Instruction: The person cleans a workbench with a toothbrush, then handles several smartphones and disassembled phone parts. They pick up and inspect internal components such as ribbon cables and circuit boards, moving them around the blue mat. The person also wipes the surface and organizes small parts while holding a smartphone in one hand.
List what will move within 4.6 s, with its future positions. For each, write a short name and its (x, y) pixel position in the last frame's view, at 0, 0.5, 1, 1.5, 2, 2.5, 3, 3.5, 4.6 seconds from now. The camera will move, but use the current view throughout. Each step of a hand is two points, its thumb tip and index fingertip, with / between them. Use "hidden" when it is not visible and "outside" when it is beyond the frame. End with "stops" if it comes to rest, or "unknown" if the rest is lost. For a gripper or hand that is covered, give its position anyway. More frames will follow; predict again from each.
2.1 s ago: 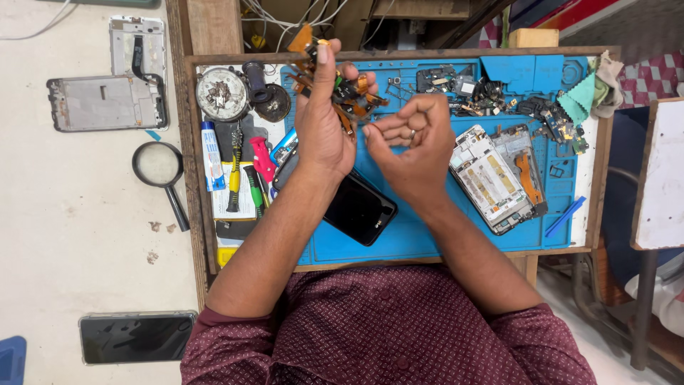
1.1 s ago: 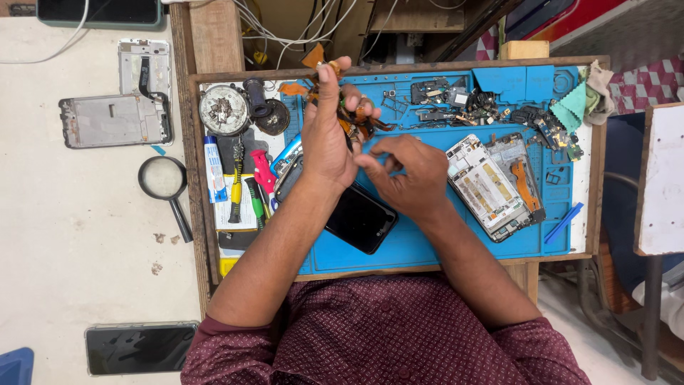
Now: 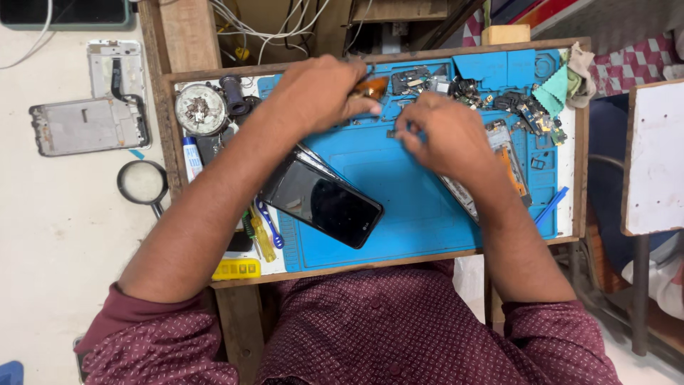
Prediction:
bunch of orange and black ribbon cables: (367, 88) (371, 103) (353, 102) (358, 108) (354, 105) (347, 103) (339, 100) stops
stack of white disassembled phone frames: (497, 171) (497, 171) (497, 171) (497, 171) (497, 171) (497, 171) (508, 192) (496, 208) (461, 195)
blue plastic pry tool: (552, 205) (552, 205) (552, 205) (552, 205) (552, 205) (552, 205) (584, 216) (568, 200) (591, 194)
left hand: (379, 115)/(354, 77) (371, 136)/(364, 83) (339, 121)/(339, 84) (349, 124)/(341, 105) (357, 115)/(347, 111) (444, 163)/(457, 139) (463, 192)/(533, 163) (463, 195)/(512, 182) (417, 191)/(482, 171)
right hand: (401, 133)/(403, 126) (397, 140)/(404, 136) (408, 116)/(413, 115) (428, 120)/(428, 111) (418, 167)/(408, 144) (598, 204)/(615, 197) (585, 222)/(601, 208) (562, 190)/(569, 182) (586, 176)/(585, 171)

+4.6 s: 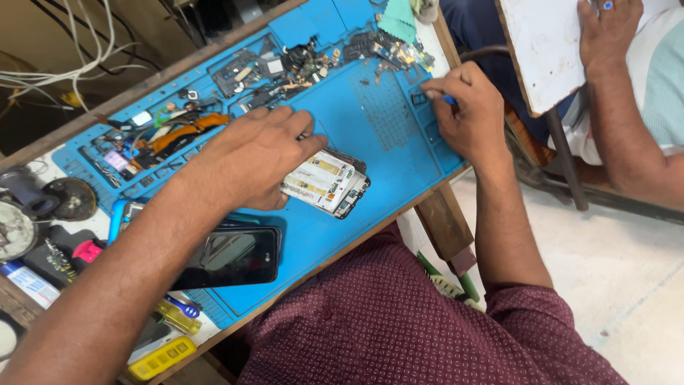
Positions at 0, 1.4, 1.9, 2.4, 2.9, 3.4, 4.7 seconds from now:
stack of white disassembled phone frames: (314, 178) (160, 154) (264, 166) (297, 165) (299, 164) (299, 169) (299, 169)
blue plastic pry tool: (449, 99) hidden (358, 105) (386, 39) (418, 16) (406, 64) (395, 77)
cluster of small black circuit boards: (385, 49) (385, 49) (385, 49) (355, 37) (369, 8) (360, 25) (360, 25)
left hand: (274, 195)/(324, 140) (104, 222)/(79, 119) (215, 204)/(240, 133) (258, 190)/(283, 134) (259, 188)/(283, 133) (257, 191)/(277, 139) (256, 193)/(282, 141)
right hand: (429, 88)/(425, 84) (273, 149)/(260, 141) (346, 101)/(331, 87) (360, 43)/(368, 29) (379, 30)/(402, 15) (383, 56)/(389, 48) (368, 79)/(369, 64)

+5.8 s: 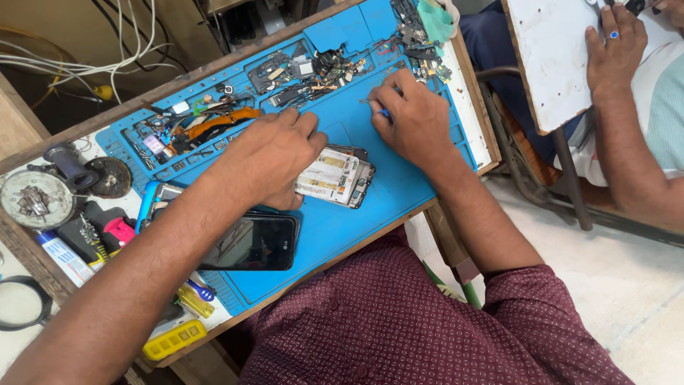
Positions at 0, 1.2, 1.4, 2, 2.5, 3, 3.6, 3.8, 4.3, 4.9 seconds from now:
stack of white disassembled phone frames: (324, 174) (386, 131) (365, 138) (375, 140) (366, 149) (454, 153) (456, 136) (469, 124) (436, 125) (442, 127)
blue plastic pry tool: (385, 112) (412, 138) (417, 143) (413, 145) (410, 147) (501, 164) (500, 159) (510, 154) (470, 159) (468, 157)
left hand: (290, 197)/(310, 145) (316, 169)/(343, 78) (316, 164)/(339, 80) (324, 164)/(345, 82) (326, 173)/(351, 94) (378, 93)/(375, 93) (375, 26)/(373, 28) (362, 92)/(361, 91) (359, 101)/(356, 100) (363, 97)/(359, 97)
right hand: (375, 106)/(375, 100) (403, 160)/(419, 107) (379, 170)/(389, 116) (392, 173)/(411, 120) (384, 174)/(394, 123) (448, 188)/(479, 141) (447, 175)/(484, 139) (452, 164)/(487, 135) (427, 165)/(449, 142) (433, 157)/(443, 146)

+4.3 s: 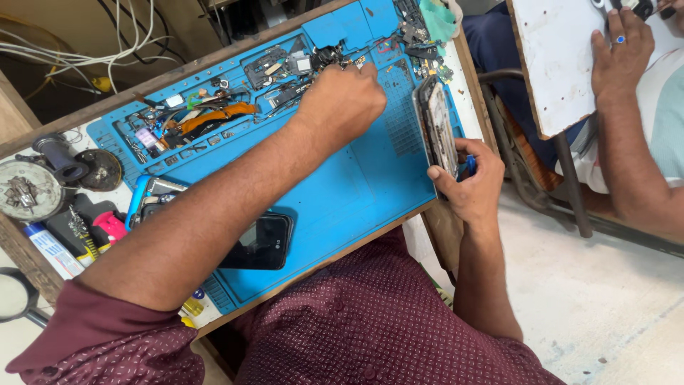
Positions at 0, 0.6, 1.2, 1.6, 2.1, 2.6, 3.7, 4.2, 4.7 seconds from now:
stack of white disassembled phone frames: (437, 128) (443, 130) (408, 112) (387, 126) (408, 115) (399, 117) (387, 116) stops
blue plastic pry tool: (470, 164) (468, 161) (443, 139) (421, 153) (442, 136) hidden (229, 142) (234, 144) hidden
stack of smartphones with black LG on top: (248, 240) (248, 240) (248, 240) (248, 240) (248, 240) (248, 240) (248, 240) (244, 222) (253, 222)
left hand: (359, 102)/(356, 101) (364, 98)/(360, 97) (246, 82)/(237, 79) (229, 110)/(223, 107) (232, 112)/(226, 109) (236, 106)/(228, 105) (150, 203)/(123, 176) (162, 273)/(158, 205) (161, 260)/(169, 208)
right hand: (427, 168)/(450, 146) (432, 161)/(444, 150) (392, 149)/(439, 125) (375, 163)/(417, 127) (396, 144)/(435, 116) (385, 160)/(425, 109) (187, 143)/(192, 138) (206, 137)/(201, 134) (234, 176)/(228, 152)

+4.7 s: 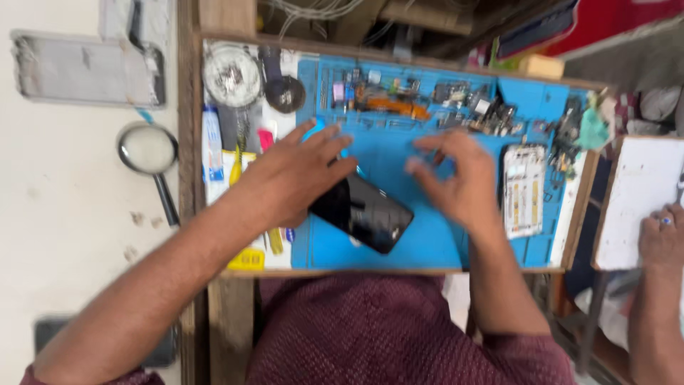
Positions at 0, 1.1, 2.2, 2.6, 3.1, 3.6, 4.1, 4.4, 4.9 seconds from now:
stack of white disassembled phone frames: (524, 190) (524, 190) (545, 197) (541, 192) stops
blue plastic pry tool: hidden (435, 213) (565, 235) (607, 242) (620, 221) (638, 132) (672, 134) (593, 142) (626, 201)
stack of smartphones with black LG on top: (355, 203) (363, 192) (345, 202) stops
green and beige cleaning cloths: (596, 124) (596, 124) (596, 124) (596, 124) (596, 124) (597, 112) (617, 111) (550, 123) (556, 123)
left hand: (303, 195)/(347, 161) (311, 199)/(362, 154) (352, 237)/(417, 196) (351, 225)/(414, 198) (350, 237)/(418, 196) stops
right hand: (407, 166)/(419, 145) (398, 232)/(411, 156) (520, 221)/(578, 211) (586, 230)/(611, 217) (580, 205)/(624, 196) (613, 130)/(638, 108) (644, 121)/(658, 113) (559, 144)/(588, 115) (581, 202)/(626, 172)

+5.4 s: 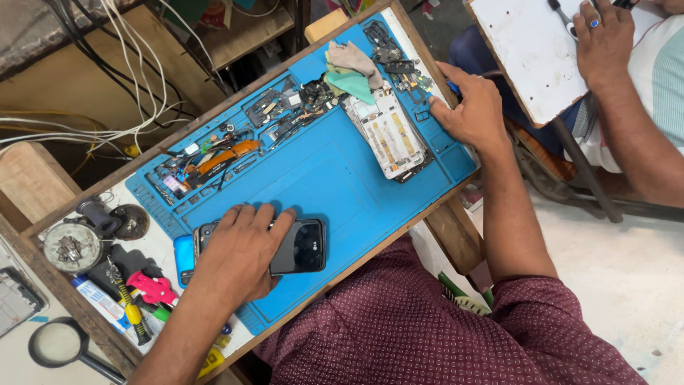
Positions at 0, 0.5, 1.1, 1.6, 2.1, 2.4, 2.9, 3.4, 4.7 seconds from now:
bunch of orange and black ribbon cables: (220, 155) (220, 155) (220, 155) (220, 155) (220, 155) (220, 155) (212, 148) (227, 167) (216, 179)
blue plastic pry tool: (453, 87) (454, 98) (407, 9) (393, 9) (323, 69) (233, 124) hidden hidden hidden
blue silicone repair mat: (301, 171) (304, 180) (309, 176) (312, 178) (293, 186) stops
left hand: (273, 280)/(293, 209) (270, 273)/(293, 206) (269, 278)/(290, 208) (269, 267)/(289, 209) (260, 262)/(275, 215) (270, 266)/(273, 207) (274, 252)/(270, 200) (274, 245)/(273, 194) (231, 190)/(176, 143)
right hand: (432, 101)/(438, 62) (436, 104)/(435, 75) (386, 29)/(394, 10) (384, 25)/(385, 4) (346, 75)/(305, 67) (248, 126)/(221, 116) (208, 133)/(198, 125) (218, 144)/(209, 141) (216, 169)/(196, 155)

